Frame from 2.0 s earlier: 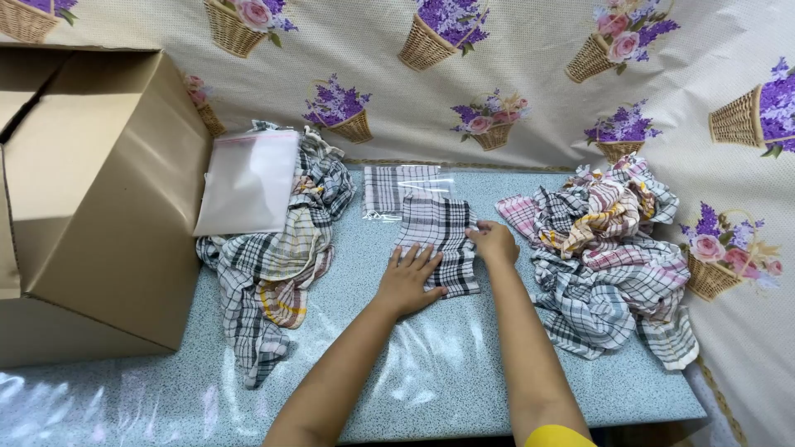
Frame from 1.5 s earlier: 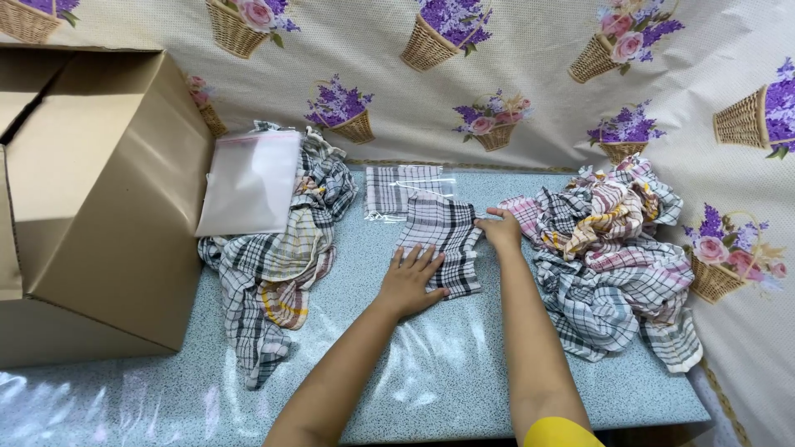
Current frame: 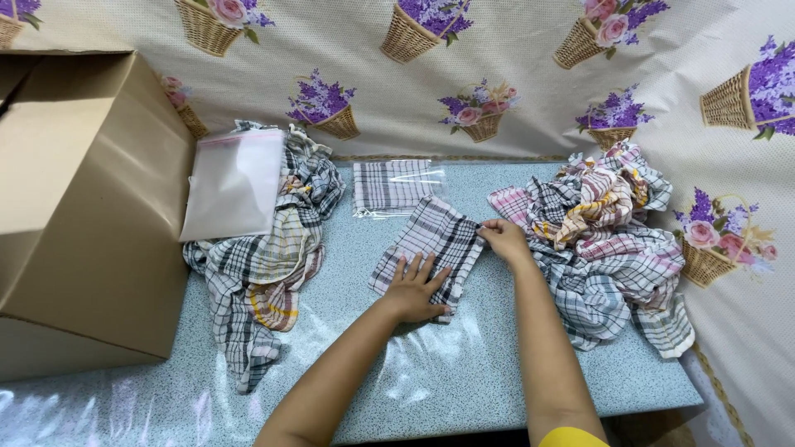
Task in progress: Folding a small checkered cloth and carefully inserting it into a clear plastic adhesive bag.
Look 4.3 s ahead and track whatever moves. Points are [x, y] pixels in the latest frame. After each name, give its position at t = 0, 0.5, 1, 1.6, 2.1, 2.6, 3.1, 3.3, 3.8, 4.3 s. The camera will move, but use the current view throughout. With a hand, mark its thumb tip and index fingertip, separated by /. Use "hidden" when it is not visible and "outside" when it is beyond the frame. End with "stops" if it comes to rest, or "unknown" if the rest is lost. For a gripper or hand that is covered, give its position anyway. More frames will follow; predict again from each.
black and white checkered cloth: [429, 257] [430, 257] [431, 257] [429, 258] [428, 259] [433, 256] [434, 258] [436, 258] [436, 265] [436, 284]
left hand: [452, 310]/[448, 270] [452, 309]/[449, 270] [454, 314]/[448, 270] [453, 316]/[447, 271] [453, 315]/[444, 267] [444, 312]/[442, 262] [428, 270]/[432, 246] [433, 271]/[437, 257] [435, 301]/[427, 283] [422, 266]/[421, 260]
right hand: [481, 234]/[483, 229] [483, 226]/[498, 211] [467, 226]/[473, 212] [421, 242]/[420, 218] [419, 223]/[426, 202] [411, 310]/[426, 264] [415, 317]/[432, 279] [419, 313]/[423, 286] [448, 309]/[439, 308] [463, 277]/[458, 275]

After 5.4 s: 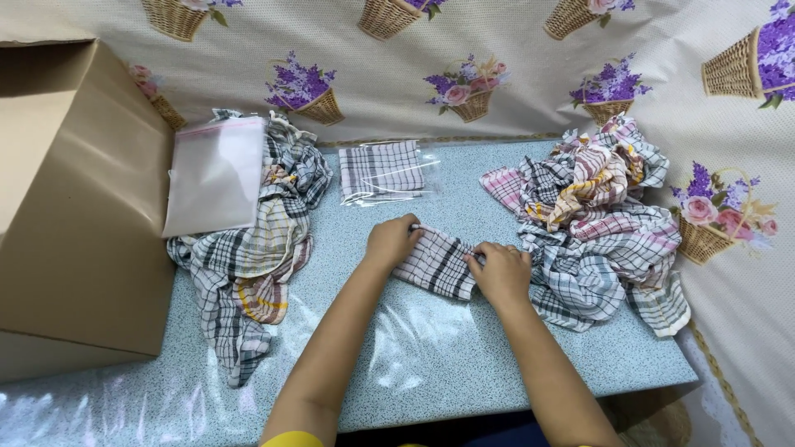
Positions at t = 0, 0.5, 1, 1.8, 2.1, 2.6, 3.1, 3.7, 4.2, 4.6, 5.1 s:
black and white checkered cloth: [437, 262] [431, 250] [414, 243] [404, 247] [415, 245] [416, 255] [418, 257] [416, 254] stops
left hand: [418, 233]/[418, 227] [401, 227]/[398, 223] [402, 248]/[395, 225] [394, 252]/[380, 226] [383, 257]/[377, 225] [377, 247]/[378, 238] [376, 243]/[376, 241] [368, 232]/[371, 238] [368, 239]/[369, 239] [370, 242]/[368, 241] [374, 244]/[370, 243]
right hand: [469, 259]/[474, 255] [466, 245]/[467, 232] [400, 243]/[399, 227] [412, 238]/[417, 221] [466, 224]/[459, 215] [443, 224]/[429, 214] [435, 224]/[435, 220] [440, 219]/[440, 216] [402, 241]/[402, 227] stops

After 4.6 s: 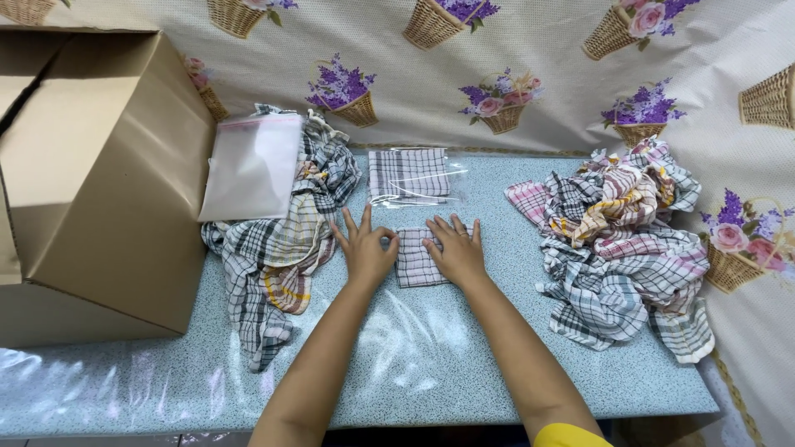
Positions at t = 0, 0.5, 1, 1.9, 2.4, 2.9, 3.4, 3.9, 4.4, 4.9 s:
left hand: [397, 240]/[394, 239] [400, 242]/[396, 241] [396, 240]/[393, 240] [394, 223]/[393, 225] [401, 226]/[398, 225] [395, 220]/[395, 218] [398, 218]/[398, 212] [388, 217]/[393, 209] [405, 229]/[398, 227] [397, 228]/[396, 228]
right hand: [424, 240]/[426, 223] [424, 240]/[426, 224] [423, 237]/[427, 220] [429, 226]/[435, 209] [429, 226]/[435, 211] [428, 226]/[435, 212] [428, 228]/[433, 213] [429, 228]/[432, 214] [435, 228]/[439, 213] [433, 232]/[437, 221]

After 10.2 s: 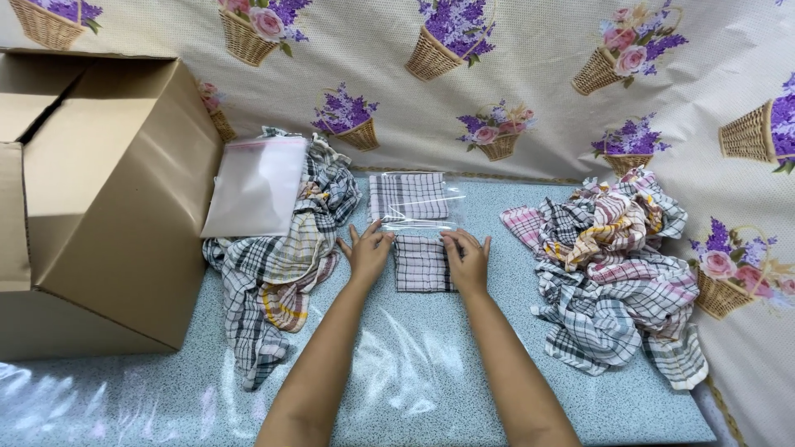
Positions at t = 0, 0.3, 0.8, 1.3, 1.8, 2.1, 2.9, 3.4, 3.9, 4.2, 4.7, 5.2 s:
left hand: [394, 235]/[395, 240] [397, 239]/[398, 241] [395, 238]/[393, 242] [403, 251]/[398, 250] [399, 249]/[397, 249] [398, 247]/[398, 247] [398, 246]/[395, 250] [397, 244]/[394, 250] [405, 259]/[403, 259] [403, 245]/[396, 246] [397, 241]/[395, 246] [424, 257]/[423, 253]
right hand: [447, 235]/[442, 236] [492, 229]/[480, 230] [473, 242]/[477, 246] [475, 242]/[479, 248] [477, 239]/[484, 237] [422, 252]/[419, 242] [426, 254]/[419, 238] [415, 260]/[421, 238] [416, 258]/[425, 237] [415, 264]/[424, 239] [411, 277]/[417, 243] [440, 245]/[434, 233]

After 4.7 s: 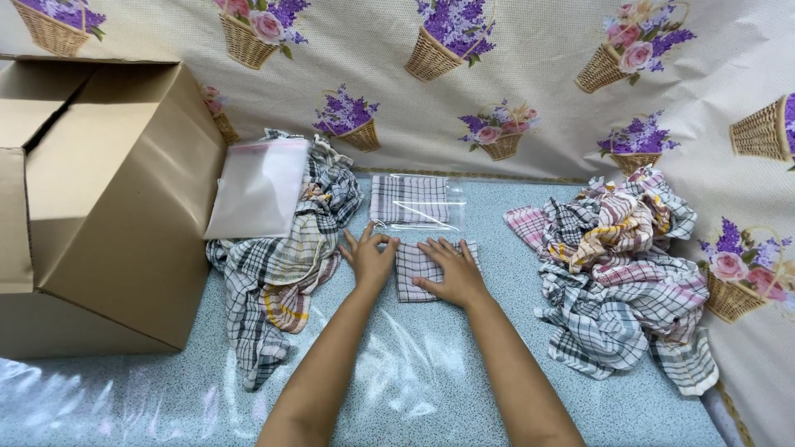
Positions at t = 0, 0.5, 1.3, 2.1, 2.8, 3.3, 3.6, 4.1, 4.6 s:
left hand: [397, 243]/[395, 247] [424, 259]/[423, 254] [401, 251]/[399, 237] [397, 252]/[394, 247] [423, 253]/[420, 243] [451, 292]/[446, 264] [444, 281]/[432, 255] [432, 297]/[406, 242] [437, 278]/[431, 247]
right hand: [410, 280]/[416, 245] [440, 247]/[435, 235] [467, 243]/[468, 238] [461, 249]/[464, 244] [460, 244]/[469, 242] [445, 251]/[442, 249] [433, 258]/[426, 241] [420, 269]/[435, 237] [425, 261]/[410, 247]

